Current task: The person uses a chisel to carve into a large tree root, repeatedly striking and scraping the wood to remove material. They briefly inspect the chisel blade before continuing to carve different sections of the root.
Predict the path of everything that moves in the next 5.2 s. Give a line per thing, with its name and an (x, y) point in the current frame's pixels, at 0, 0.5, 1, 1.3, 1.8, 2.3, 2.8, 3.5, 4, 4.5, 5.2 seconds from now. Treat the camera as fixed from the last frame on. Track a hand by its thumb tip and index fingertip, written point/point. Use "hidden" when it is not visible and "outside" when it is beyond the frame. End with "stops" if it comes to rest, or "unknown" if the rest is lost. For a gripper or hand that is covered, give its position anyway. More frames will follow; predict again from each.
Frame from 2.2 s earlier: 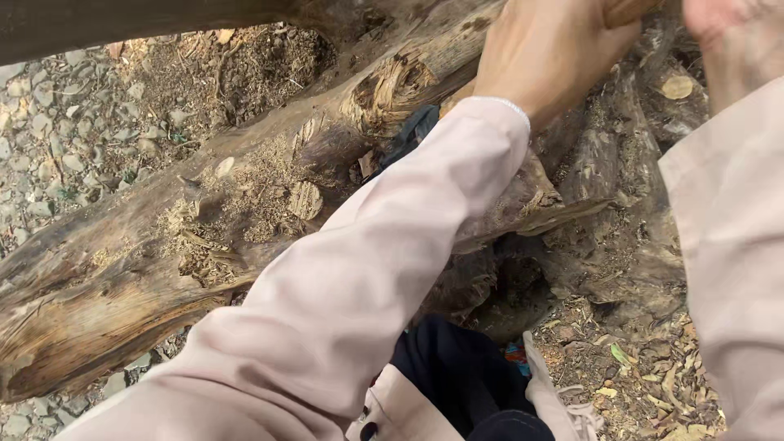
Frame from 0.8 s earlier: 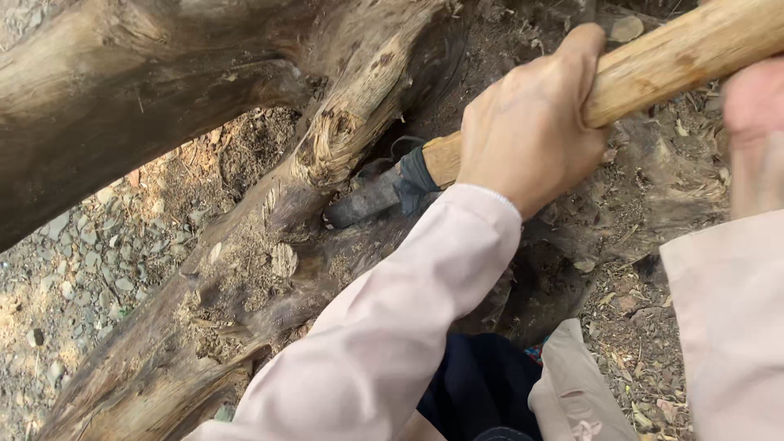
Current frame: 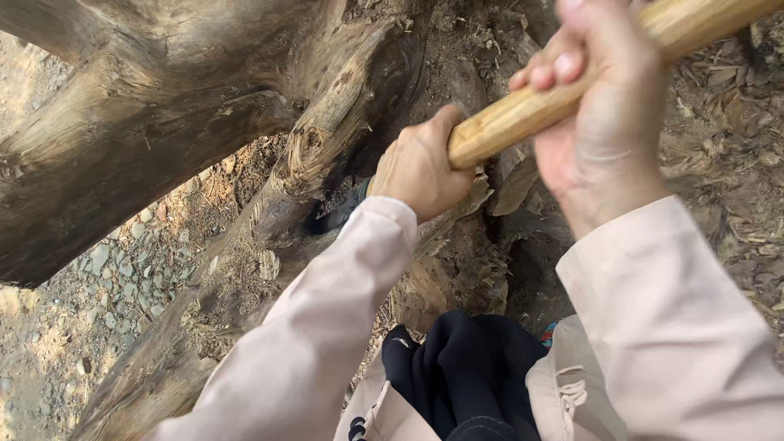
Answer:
wooden-handled chisel: (490, 132) (551, 161) (507, 116) (459, 127) (367, 44) (355, 80) (327, 68) (317, 65) (314, 85) (327, 123) (327, 147)
left hand: (485, 159)/(480, 115) (502, 190)/(499, 166) (488, 154)/(477, 127) (444, 160)/(431, 142) (375, 159)/(365, 134) (372, 132)/(357, 91) (356, 134)/(343, 103) (354, 169)/(344, 150) (365, 136)/(344, 133) (368, 165)/(344, 158) (368, 156)/(357, 126)
right hand: outside/(605, 34) (669, 42)/(700, 51) (626, 35)/(651, 61) (533, 34)/(575, 53) (318, 99)/(340, 93) (325, 8)/(350, 1) outside (248, 94)/(272, 81) (255, 4)/(279, 8) (293, 52)/(307, 71) (249, 54)/(272, 61)

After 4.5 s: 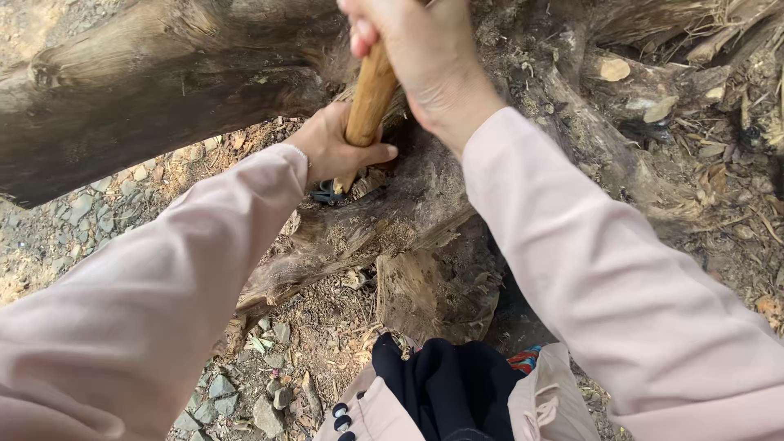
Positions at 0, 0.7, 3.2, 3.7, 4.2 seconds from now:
wooden-handled chisel: (371, 98) (370, 117) (461, 93) (475, 69) (539, 23)
left hand: (395, 150)/(374, 139) (396, 142)/(391, 113) (485, 95)/(459, 73) (496, 66)/(465, 55) (539, 43)/(511, 12)
right hand: (364, 21)/(372, 40) (341, 1)/(363, 10) unknown

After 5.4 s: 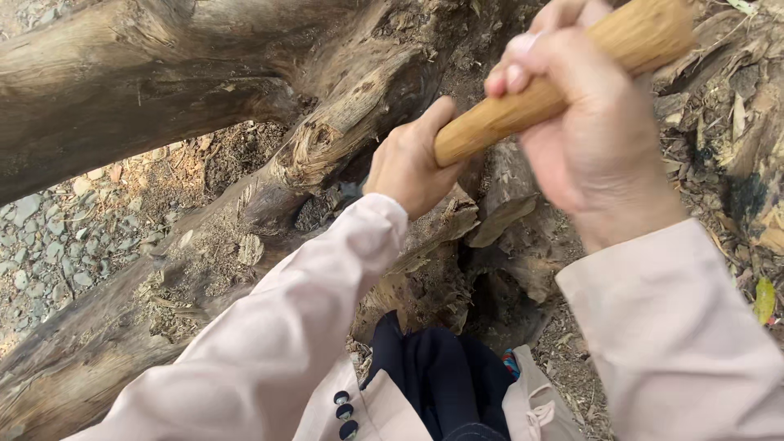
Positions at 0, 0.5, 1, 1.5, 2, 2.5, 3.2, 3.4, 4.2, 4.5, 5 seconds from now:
wooden-handled chisel: (478, 129) (698, 191) (609, 244) (573, 230) (549, 218) (468, 266) (443, 236) (482, 235) (493, 151) (494, 173) (546, 166)
left hand: (474, 155)/(454, 134) (655, 189)/(668, 155) (588, 237)/(599, 207) (568, 232)/(572, 245) (547, 198)/(556, 214) (422, 224)/(447, 232) (398, 204)/(431, 208) (446, 204)/(478, 212) (518, 170)/(506, 181) (563, 205)/(568, 222) (615, 286)/(574, 294)
right hand: (542, 84)/(560, 81) outside (678, 247)/(603, 271) (651, 291)/(644, 288) (591, 255)/(591, 257) (494, 255)/(499, 297) (470, 233)/(481, 269) (527, 236)/(531, 274) (505, 152)/(498, 186) (467, 145)/(468, 173) (541, 129)/(520, 167)

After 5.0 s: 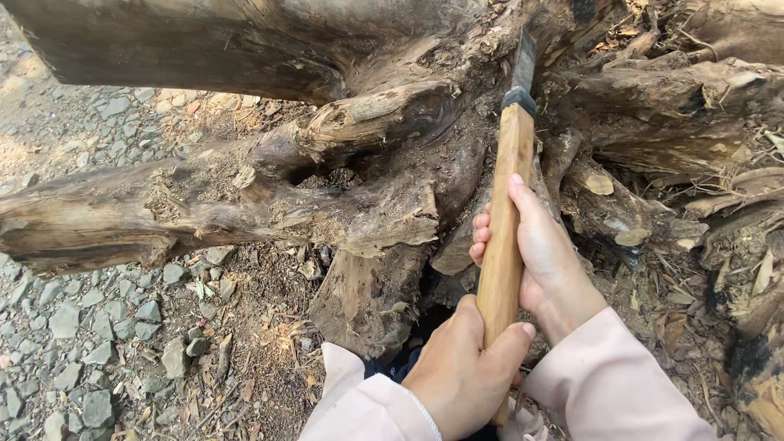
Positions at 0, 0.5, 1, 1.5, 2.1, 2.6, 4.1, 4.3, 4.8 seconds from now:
wooden-handled chisel: (506, 208) (430, 210) (415, 183) (400, 177) (419, 179) (433, 182) (413, 179) (415, 173) (419, 184)
left hand: (522, 329)/(490, 328) (408, 280)/(408, 306) (372, 268)/(349, 275) (360, 221)/(360, 254) (384, 209)/(381, 245) (406, 205)/(406, 240) (377, 217)/(369, 250) (381, 223)/(369, 249) (389, 226)/(383, 244)
right hand: (515, 178)/(490, 205) (461, 163)/(428, 191) (452, 158)/(409, 175) (449, 138)/(417, 164) (466, 129)/(438, 155) (479, 125)/(449, 152) (458, 140)/(434, 163) (457, 140)/(435, 164) (473, 134)/(441, 156)

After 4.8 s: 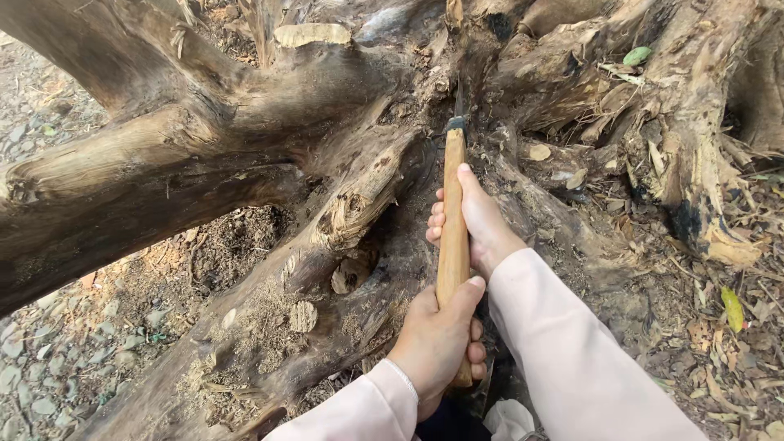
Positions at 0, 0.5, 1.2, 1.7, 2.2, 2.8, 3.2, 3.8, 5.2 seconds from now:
wooden-handled chisel: (453, 227) (434, 224) (451, 230) (405, 225) (415, 225) (406, 249) (409, 250) (425, 237) (425, 235)
left hand: (475, 278)/(472, 299) (435, 261)/(452, 301) (433, 239)/(464, 282) (371, 265)/(423, 301) (396, 266)/(425, 302) (380, 300)/(420, 337) (396, 307)/(423, 332) (429, 291)/(446, 313) (432, 299)/(441, 314)
right hand: (462, 160)/(440, 192) (438, 161)/(424, 191) (453, 168)/(445, 179) (428, 140)/(397, 167) (435, 147)/(406, 173) (429, 163)/(405, 190) (432, 171)/(404, 198) (433, 161)/(405, 183) (442, 174)/(412, 200)

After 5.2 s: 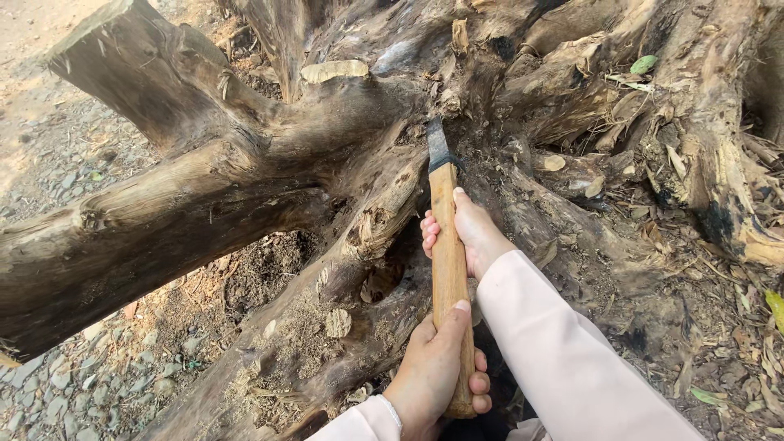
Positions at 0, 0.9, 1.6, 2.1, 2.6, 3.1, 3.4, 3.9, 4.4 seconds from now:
wooden-handled chisel: (447, 245) (456, 244) (473, 251) (437, 253) (513, 193) (479, 225) (499, 203) (498, 151) (502, 184)
left hand: (459, 304)/(469, 320) (450, 279)/(482, 316) (496, 281)/(505, 305) (446, 282)/(464, 310) (509, 252)/(520, 275) (501, 272)/(505, 290) (535, 235)/(544, 255) (536, 140)/(538, 155) (547, 209)/(541, 215)
right hand: (459, 187)/(433, 214) (458, 168)/(439, 194) (470, 167)/(441, 191) (437, 174)/(415, 198) (540, 119)/(500, 138) (489, 155)/(465, 167) (497, 145)/(474, 155) (503, 118)/(482, 124) (486, 137)/(469, 146)

